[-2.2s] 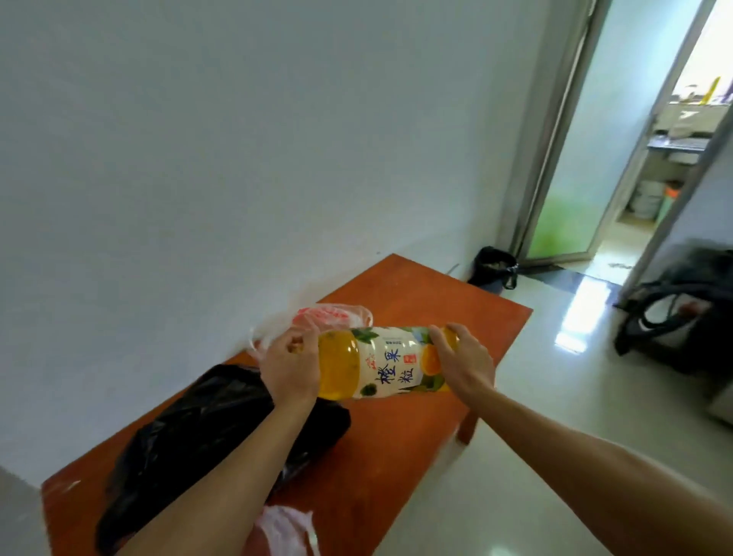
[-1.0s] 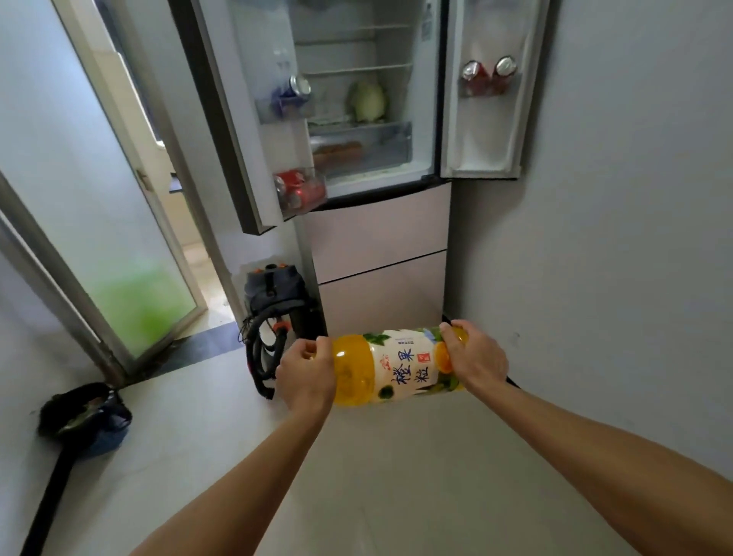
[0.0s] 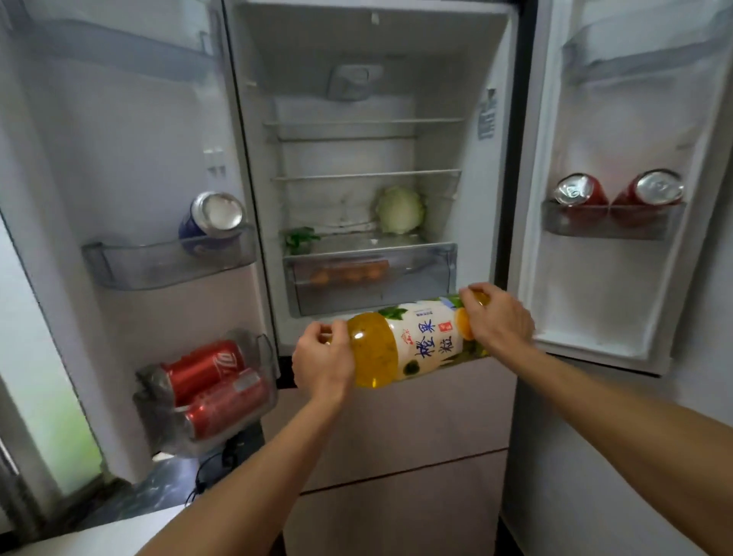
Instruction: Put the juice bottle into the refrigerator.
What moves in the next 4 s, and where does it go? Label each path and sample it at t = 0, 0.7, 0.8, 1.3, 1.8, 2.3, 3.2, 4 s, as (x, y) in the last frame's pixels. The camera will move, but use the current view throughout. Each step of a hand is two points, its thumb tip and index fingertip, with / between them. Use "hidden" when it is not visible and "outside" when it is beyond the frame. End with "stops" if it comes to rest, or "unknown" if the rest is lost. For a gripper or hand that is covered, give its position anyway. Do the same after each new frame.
orange juice bottle: (410, 339) (357, 237) (352, 235) (340, 233) (346, 224) (332, 222) stops
left hand: (335, 319)/(343, 337) (313, 228)/(319, 236) (312, 226)/(316, 234) (322, 219)/(316, 220) (339, 220)/(326, 214) (330, 220)/(316, 220) (329, 253)/(322, 250) outside
right hand: (463, 288)/(468, 290) (379, 203)/(384, 205) (370, 204)/(374, 208) (354, 198)/(357, 213) (350, 214)/(348, 212) (338, 212)/(331, 210) (372, 239)/(372, 235) (289, 516)/(279, 497)

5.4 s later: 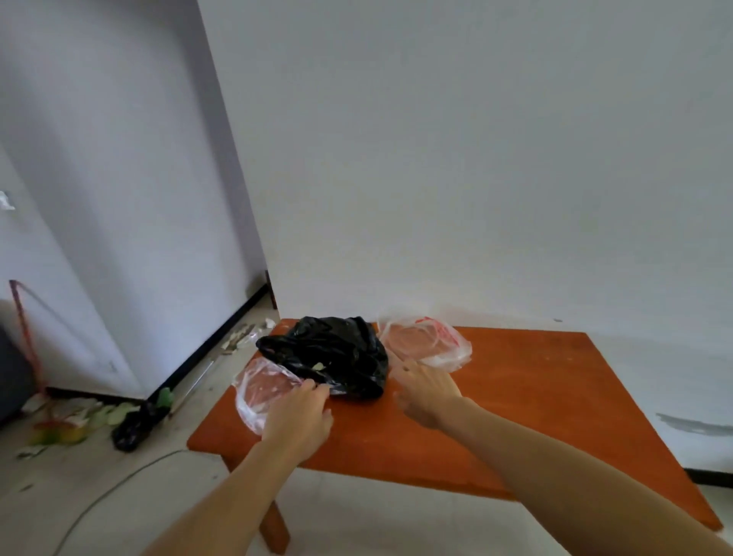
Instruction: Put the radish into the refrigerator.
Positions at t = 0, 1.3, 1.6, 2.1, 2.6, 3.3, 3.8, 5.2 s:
white radish: hidden hidden (326, 326) (327, 337) (318, 344) (310, 324) (311, 324) (459, 452)
black plastic bag: (330, 355) (325, 346) (325, 339) (325, 352) (318, 356) (306, 355) (308, 361) (308, 361)
left hand: (331, 404)/(329, 402) (302, 350)/(305, 337) (311, 322)/(308, 313) (304, 325)/(306, 330) (284, 336)/(290, 334) (282, 316)/(288, 319) (298, 293)/(294, 305) (415, 376)/(427, 368)
right hand: (395, 387)/(389, 368) (330, 357)/(330, 352) (338, 325)/(343, 312) (348, 321)/(353, 331) (312, 348)/(313, 334) (304, 330)/(314, 315) (321, 354)/(344, 334) (421, 468)/(476, 446)

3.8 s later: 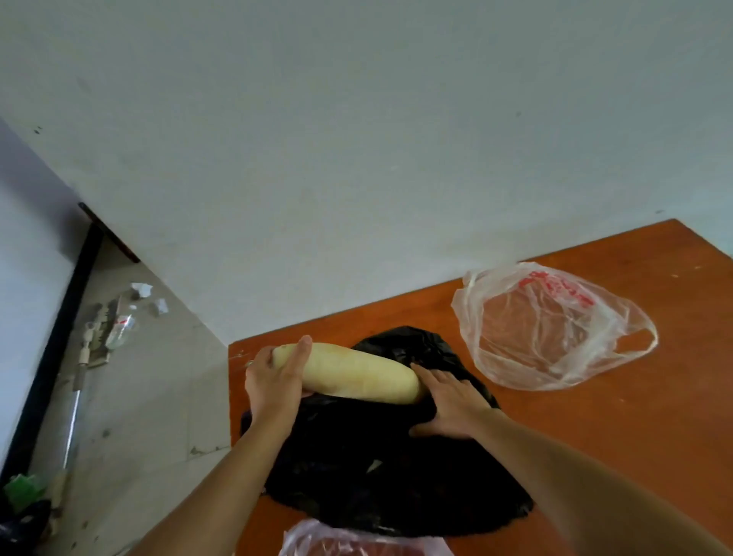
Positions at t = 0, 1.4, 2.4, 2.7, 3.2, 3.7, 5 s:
white radish: (349, 374) outside hidden hidden hidden hidden hidden
left hand: (308, 332)/(287, 346) outside unknown

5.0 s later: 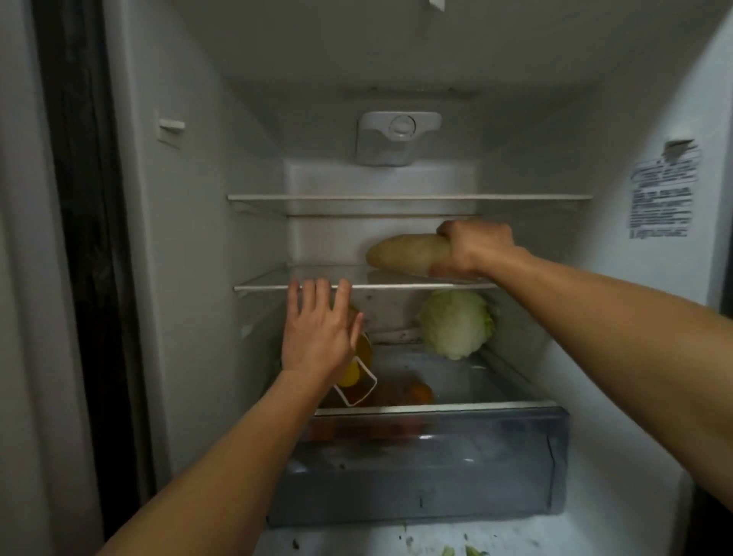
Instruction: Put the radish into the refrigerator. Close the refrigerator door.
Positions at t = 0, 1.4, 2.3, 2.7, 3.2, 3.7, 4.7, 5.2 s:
refrigerator door with torn white paper: (29, 310) (29, 310) hidden hidden hidden hidden outside hidden
left hand: (361, 313)/(340, 283) outside unknown
right hand: (429, 268)/(441, 236) outside unknown

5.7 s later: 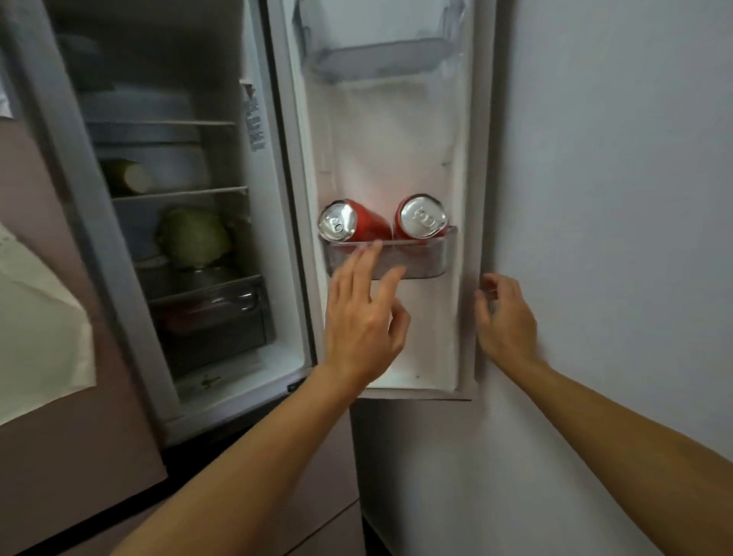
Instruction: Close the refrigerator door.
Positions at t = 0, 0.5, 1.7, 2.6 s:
refrigerator door with notebook sheet and sticker: (389, 183) (389, 190) (221, 207) (231, 225)
left hand: (397, 300)/(394, 266) (398, 276)/(395, 237) (153, 345)/(115, 303) (142, 364)/(128, 327)
right hand: (479, 294)/(485, 280) (461, 298)/(477, 296) (223, 390)/(222, 336) (202, 381)/(191, 340)

